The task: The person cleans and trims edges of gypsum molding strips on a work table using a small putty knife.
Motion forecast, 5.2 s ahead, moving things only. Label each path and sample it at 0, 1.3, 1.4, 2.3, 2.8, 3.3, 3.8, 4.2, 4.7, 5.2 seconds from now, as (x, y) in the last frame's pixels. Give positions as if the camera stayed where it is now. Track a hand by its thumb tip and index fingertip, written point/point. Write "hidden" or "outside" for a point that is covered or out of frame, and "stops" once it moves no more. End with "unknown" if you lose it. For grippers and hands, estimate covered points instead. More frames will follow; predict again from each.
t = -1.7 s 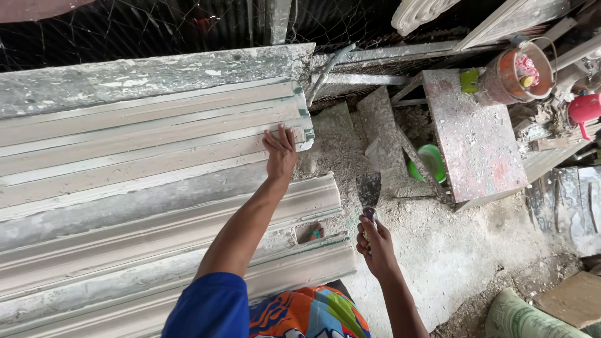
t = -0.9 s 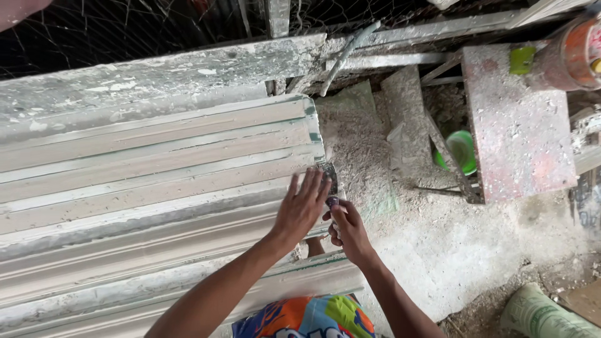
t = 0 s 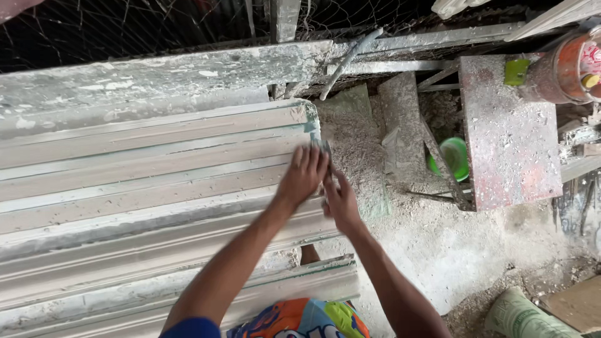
small putty knife: (328, 164) (336, 165) (343, 148) (369, 193) (308, 307) outside (257, 327) (271, 323) (295, 320) (299, 311)
left hand: (323, 163)/(326, 153) (264, 146)/(264, 128) (264, 146)/(263, 128) (267, 148)/(262, 134) (308, 337)/(318, 325) outside outside outside/(266, 337) outside/(293, 329) outside/(296, 324)
right hand: (329, 177)/(330, 167) (348, 186)/(340, 171) (345, 156)/(337, 143) (368, 219)/(373, 201) outside/(306, 327) (359, 312)/(367, 285) (353, 303)/(360, 281) (352, 308)/(360, 283) (356, 312)/(361, 285) (358, 314)/(361, 285)

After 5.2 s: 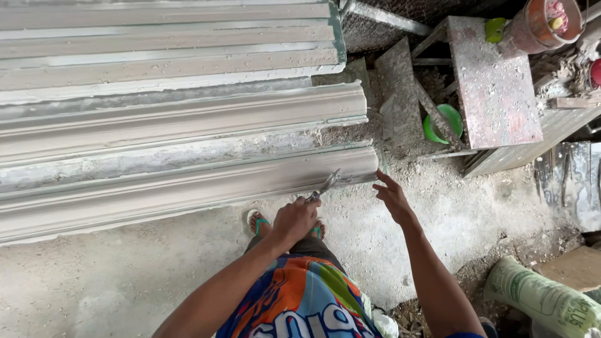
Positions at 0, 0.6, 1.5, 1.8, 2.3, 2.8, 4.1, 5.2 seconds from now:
small putty knife: (322, 188) (344, 184) (277, 207) (282, 220) (314, 202) (338, 189) (280, 193) (149, 215)
left hand: (317, 212)/(319, 202) (336, 204)/(341, 200) (273, 235)/(272, 214) (294, 245)/(278, 225) (338, 211)/(315, 207) (366, 195)/(343, 192) (305, 199)/(286, 196) (182, 217)/(159, 215)
right hand: (377, 188)/(377, 169) (379, 189)/(377, 170) (408, 164)/(414, 167) (357, 146)/(354, 146) (327, 174)/(311, 164) (325, 173)/(311, 162) (327, 171)/(311, 161) (252, 185)/(232, 181)

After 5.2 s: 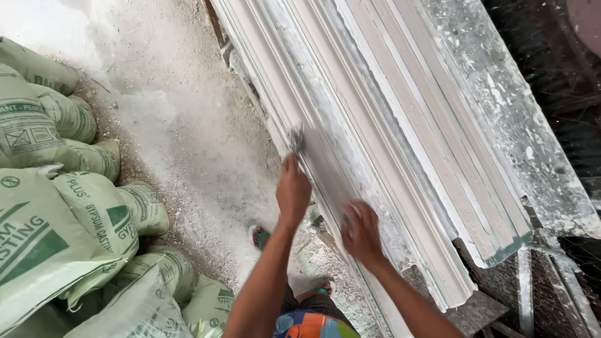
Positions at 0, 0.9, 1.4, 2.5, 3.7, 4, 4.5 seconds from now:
small putty knife: (296, 146) (244, 46) (226, 7) outside outside outside outside
left hand: (301, 173)/(297, 153) (246, 71)/(242, 55) (229, 28)/(225, 15) outside outside outside outside
right hand: (343, 221)/(342, 203) (304, 149)/(303, 127) (308, 152)/(308, 132) outside outside outside outside

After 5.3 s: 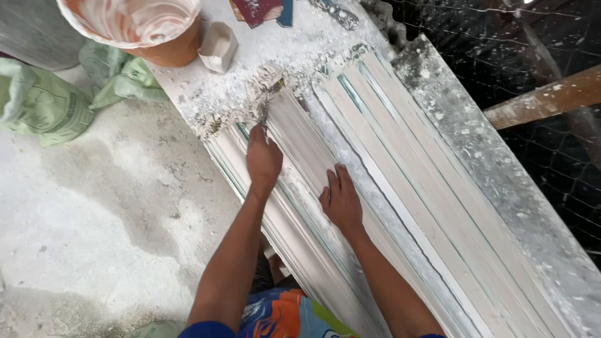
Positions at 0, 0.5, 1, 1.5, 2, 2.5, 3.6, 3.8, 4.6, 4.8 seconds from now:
small putty knife: (264, 117) (255, 142) (319, 148) (336, 161) (330, 145) (310, 112) (310, 129) (358, 211) (410, 274) (458, 336)
left hand: (269, 141)/(262, 122) (267, 165)/(250, 147) (295, 158)/(317, 135) (321, 161)/(324, 157) (315, 142)/(318, 138) (292, 110)/(294, 108) (303, 118)/(314, 127) (355, 199)/(360, 202) (404, 264)/(412, 269) (456, 335)/(454, 333)
right hand: (327, 187)/(330, 170) (330, 186)/(330, 170) (314, 169)/(324, 155) (346, 171)/(342, 159) (337, 153)/(334, 146) (317, 117)/(316, 112) (388, 299)/(407, 308) (385, 300)/(406, 308) (387, 307)/(413, 317) (385, 316)/(410, 321)

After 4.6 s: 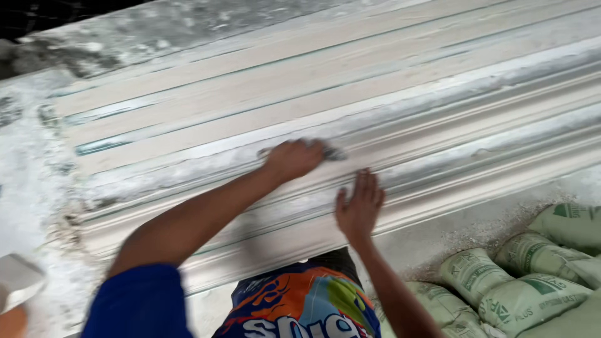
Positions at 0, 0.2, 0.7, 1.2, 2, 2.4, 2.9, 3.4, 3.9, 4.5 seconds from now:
small putty knife: (321, 152) (404, 121) (333, 148) (549, 79) outside outside outside outside outside outside
left hand: (309, 154)/(317, 148) (402, 121)/(400, 122) (322, 157)/(332, 143) (548, 77)/(536, 80) outside outside outside outside outside outside
right hand: (341, 192)/(358, 171) (346, 199)/(363, 174) (488, 156)/(504, 134) (531, 159)/(539, 133) outside outside outside outside outside outside

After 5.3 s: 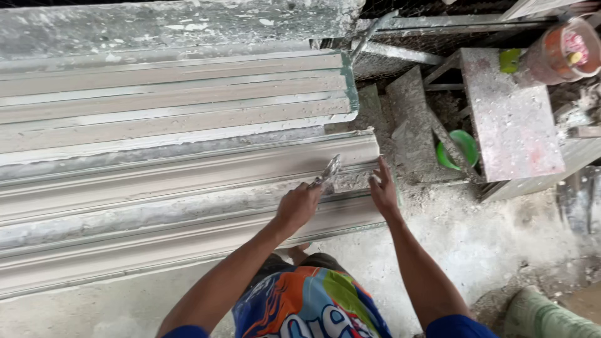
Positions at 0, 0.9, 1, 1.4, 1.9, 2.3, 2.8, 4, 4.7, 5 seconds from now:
small putty knife: (325, 176) (348, 167) (360, 168) (362, 172) (257, 223) (234, 207) (216, 188) outside outside outside
left hand: (317, 196)/(321, 188) (339, 190)/(343, 181) (351, 186)/(356, 180) (352, 196)/(359, 186) (271, 246)/(252, 231) (258, 225)/(237, 210) (255, 195)/(222, 188) outside outside outside
right hand: (370, 178)/(380, 155) (379, 174)/(380, 153) (380, 173)/(380, 152) (390, 169)/(389, 154) (389, 156)/(394, 159) (294, 158)/(287, 156) (255, 176)/(241, 167) (14, 218)/outside outside outside

